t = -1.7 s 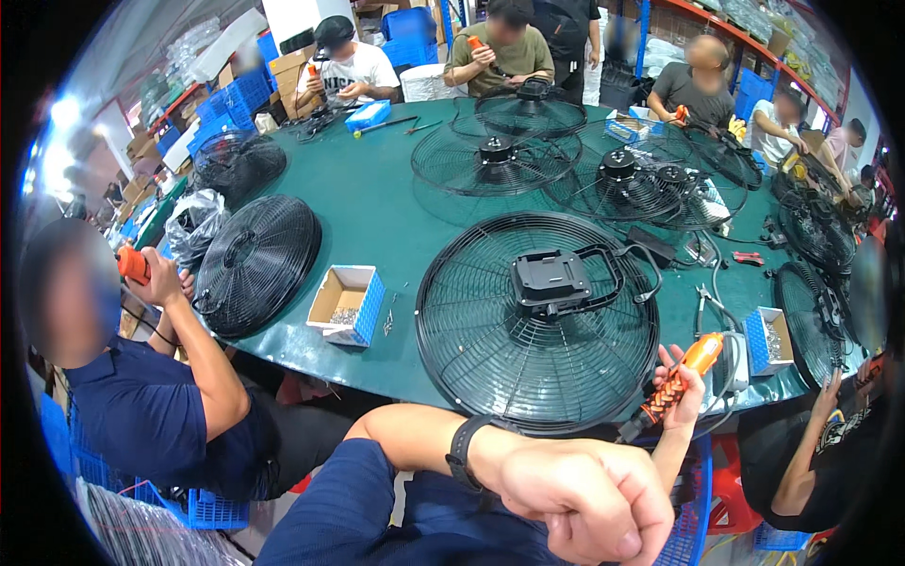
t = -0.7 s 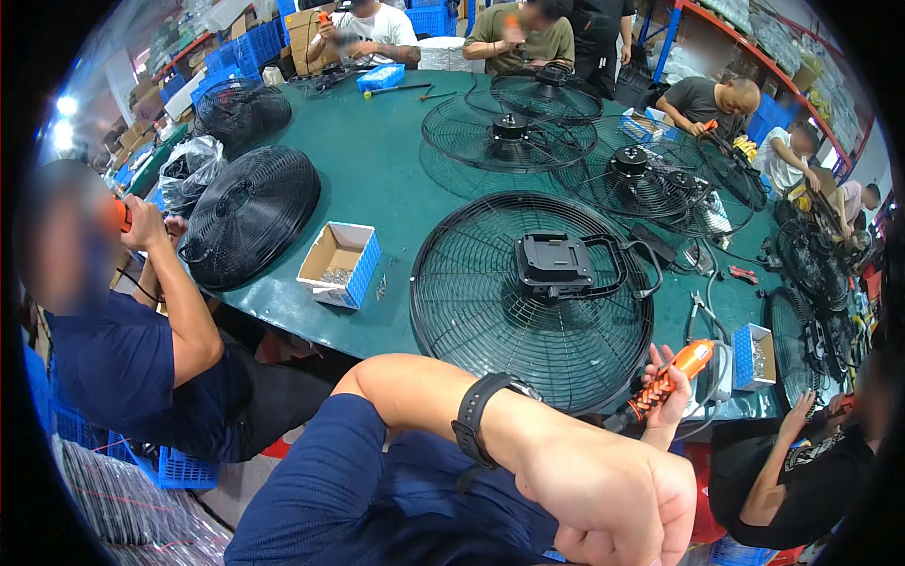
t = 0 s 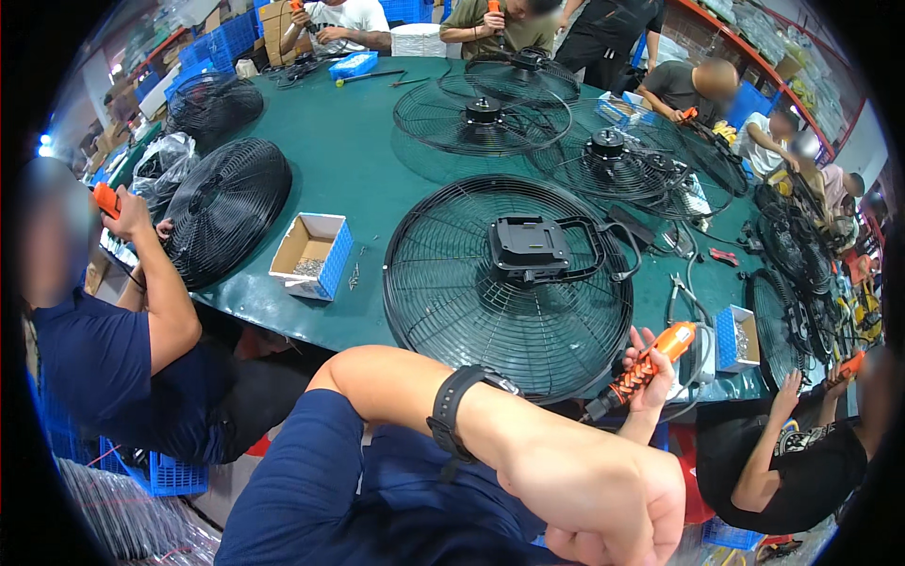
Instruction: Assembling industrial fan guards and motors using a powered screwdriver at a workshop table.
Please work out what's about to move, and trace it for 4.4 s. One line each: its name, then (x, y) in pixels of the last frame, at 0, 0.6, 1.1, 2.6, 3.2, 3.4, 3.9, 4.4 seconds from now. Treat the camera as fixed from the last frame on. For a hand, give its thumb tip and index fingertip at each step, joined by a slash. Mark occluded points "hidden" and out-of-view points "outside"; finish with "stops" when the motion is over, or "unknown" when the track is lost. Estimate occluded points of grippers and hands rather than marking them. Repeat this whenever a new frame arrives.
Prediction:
left hand: outside outside outside (615, 418)/(603, 434) (620, 462)/(615, 484) (625, 565)/outside outside outside

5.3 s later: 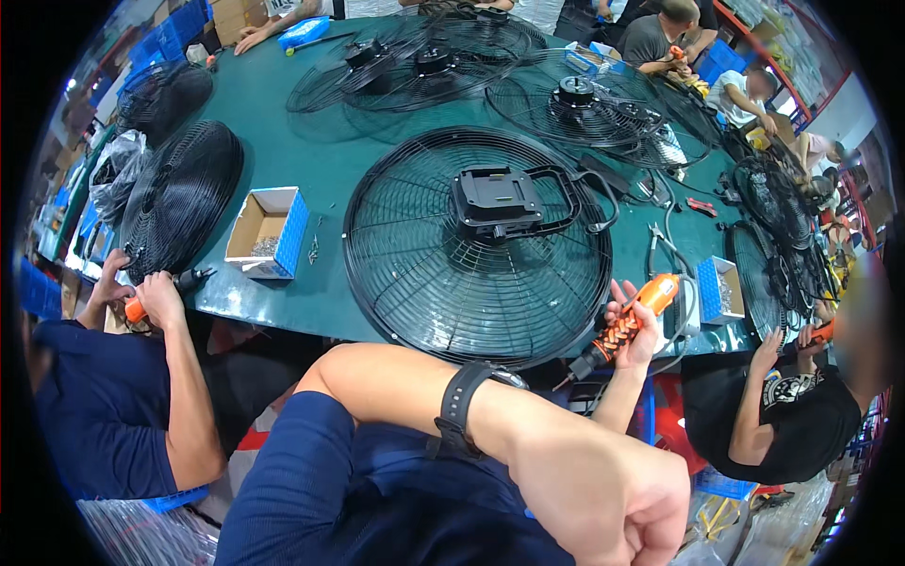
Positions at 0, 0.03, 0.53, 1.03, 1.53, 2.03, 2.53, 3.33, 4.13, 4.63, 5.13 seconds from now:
orange electric screwdriver: (631, 321) (630, 320) (629, 320) (630, 321) (630, 317) (631, 319) (651, 322) (627, 310) (613, 305) (621, 318) (622, 314)
left hand: (625, 565)/(604, 556) (628, 562)/(607, 553) (639, 534)/(620, 531) (614, 538)/(601, 538) (585, 322)/(589, 342) (493, 398)/(477, 422) (312, 430)/(315, 434) (334, 368)/(328, 376) (371, 360)/(374, 361) (344, 375)/(347, 382) (357, 352)/(344, 312)
right hand: (637, 303)/(625, 283) (637, 303)/(625, 283) (636, 303)/(625, 283) (636, 306)/(625, 285) (635, 305)/(624, 284) (636, 304)/(625, 284) (659, 303)/(647, 284) (631, 293)/(623, 287) (623, 290)/(616, 274) (626, 302)/(619, 286) (625, 300)/(616, 281)

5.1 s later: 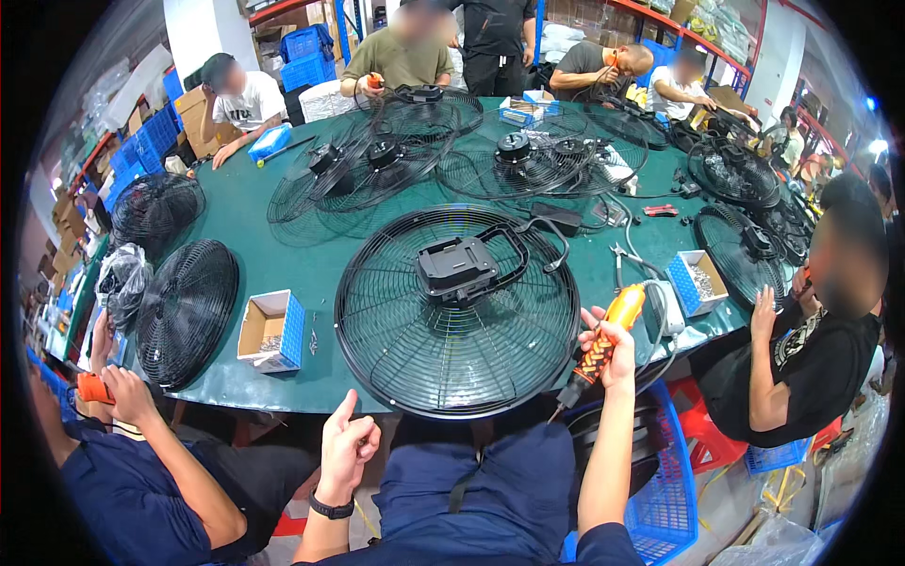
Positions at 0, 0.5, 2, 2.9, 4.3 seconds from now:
orange electric screwdriver: (607, 337) (602, 338) (633, 401) (623, 459) (553, 453)
left hand: (367, 422)/(351, 392) (372, 413)/(352, 385) (388, 416)/(400, 428) (437, 438)/(446, 442) (458, 429)/(472, 433)
right hand: (605, 323)/(594, 309) (599, 325)/(589, 310) (595, 417)/(610, 380) (580, 482)/(609, 439) (559, 472)/(596, 421)

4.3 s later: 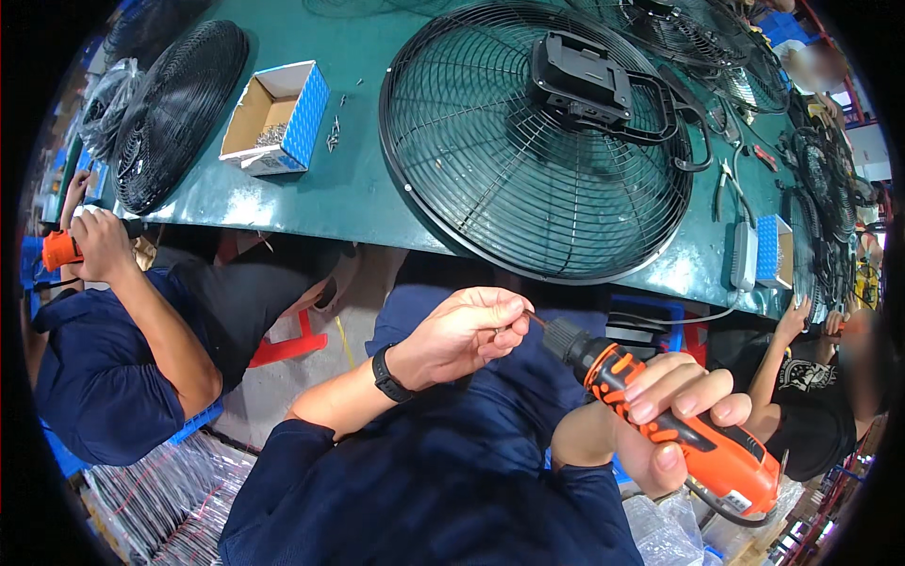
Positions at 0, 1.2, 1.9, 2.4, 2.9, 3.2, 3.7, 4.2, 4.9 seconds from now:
orange electric screwdriver: (670, 419) (672, 363) (671, 360) (709, 278) (684, 237) (656, 313) (699, 200) (689, 246) (647, 261)
black round fan guard assembly with motor and handle: (537, 143) (537, 143) (537, 143) (537, 143) (537, 133) (552, 133) (542, 127) (558, 139) (550, 131)
left hand: (515, 300)/(531, 311) (540, 322)/(553, 323) (520, 315)/(530, 316) (460, 287)/(471, 262) (431, 227)/(409, 194) (418, 199)/(393, 157) (403, 193)/(379, 151) (447, 220)/(415, 171) (449, 195)/(415, 154)
right hand: (672, 451)/(729, 404) (612, 373)/(693, 311) (613, 368)/(669, 304) (732, 266)/(729, 237) (692, 230)/(678, 195) (642, 321)/(661, 263) (709, 194)/(696, 153) (699, 230)/(694, 203) (641, 241)/(651, 215)

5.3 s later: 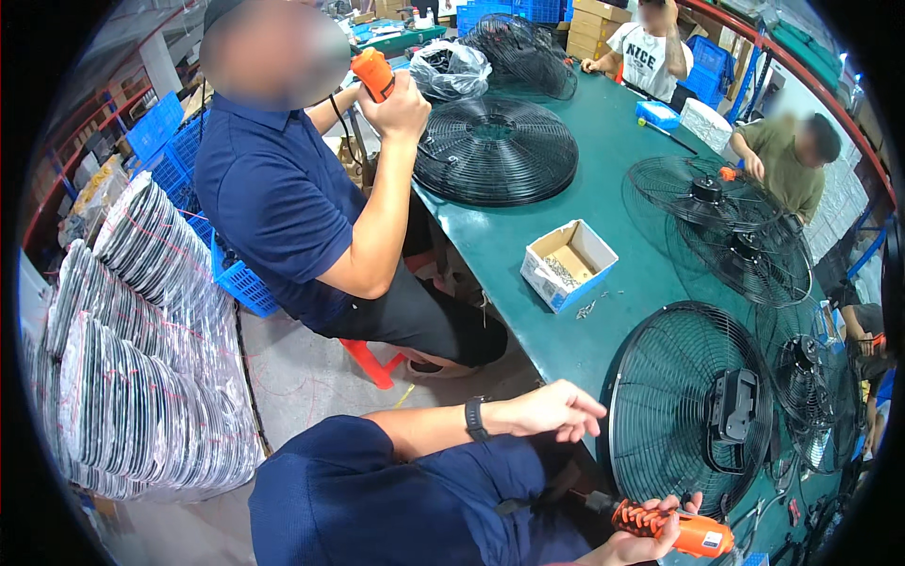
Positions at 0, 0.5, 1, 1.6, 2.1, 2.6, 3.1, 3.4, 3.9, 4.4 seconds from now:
orange electric screwdriver: (670, 528) outside outside outside outside outside outside outside outside (657, 557)
left hand: (584, 419)/(604, 414) (569, 456)/(570, 465) (566, 487)/(573, 494) (578, 485)/(585, 495) (575, 481)/(578, 490) (573, 478)/(576, 487) (576, 486)/(579, 494) (583, 492)/(586, 500) (604, 496)/(611, 504) (609, 494)/(609, 507)
right hand: (682, 515)/(704, 498) outside outside outside outside outside outside outside outside (639, 557)/(693, 562)

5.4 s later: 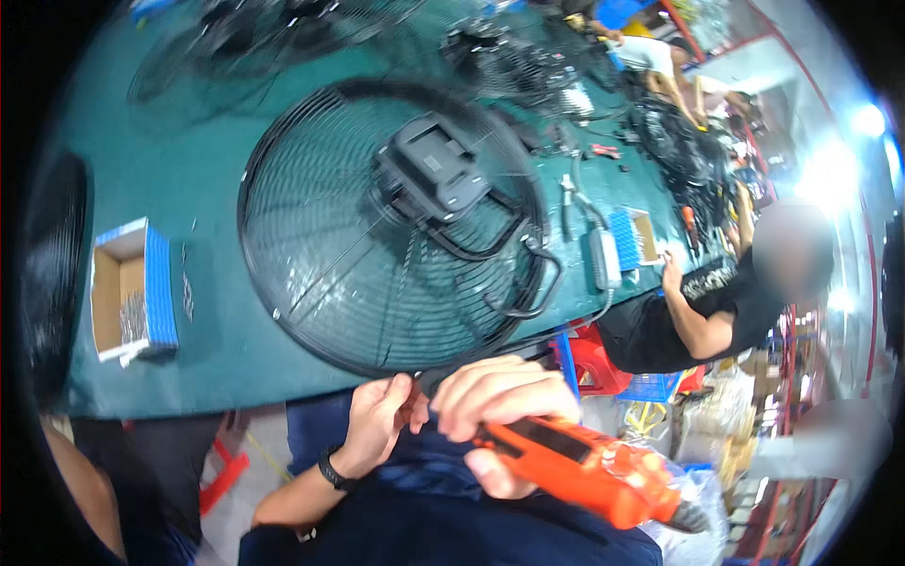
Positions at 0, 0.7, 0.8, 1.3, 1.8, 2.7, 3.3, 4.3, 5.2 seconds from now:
orange electric screwdriver: (566, 456) (597, 356) (578, 340) (506, 360) (601, 403) (638, 326) (618, 372) (634, 318) (692, 438)
black round fan guard assembly with motor and handle: (393, 226) (441, 222) (442, 228) (416, 219) (412, 227) stops
left hand: (413, 371)/(433, 395) (371, 388)/(384, 365) (361, 395)/(366, 361) (266, 342)/(262, 301) (355, 402)/(373, 393) (389, 410)/(398, 401) (388, 421)/(398, 422) (382, 436)/(388, 430) (426, 403)/(432, 395)
right hand: (483, 458)/(513, 413) (576, 356)/(585, 328) (566, 335)/(565, 315) (478, 378)/(475, 353) (591, 410)/(600, 372) (613, 309)/(635, 293) (607, 350)/(637, 342) (625, 305)/(642, 294) (710, 465)/(735, 418)

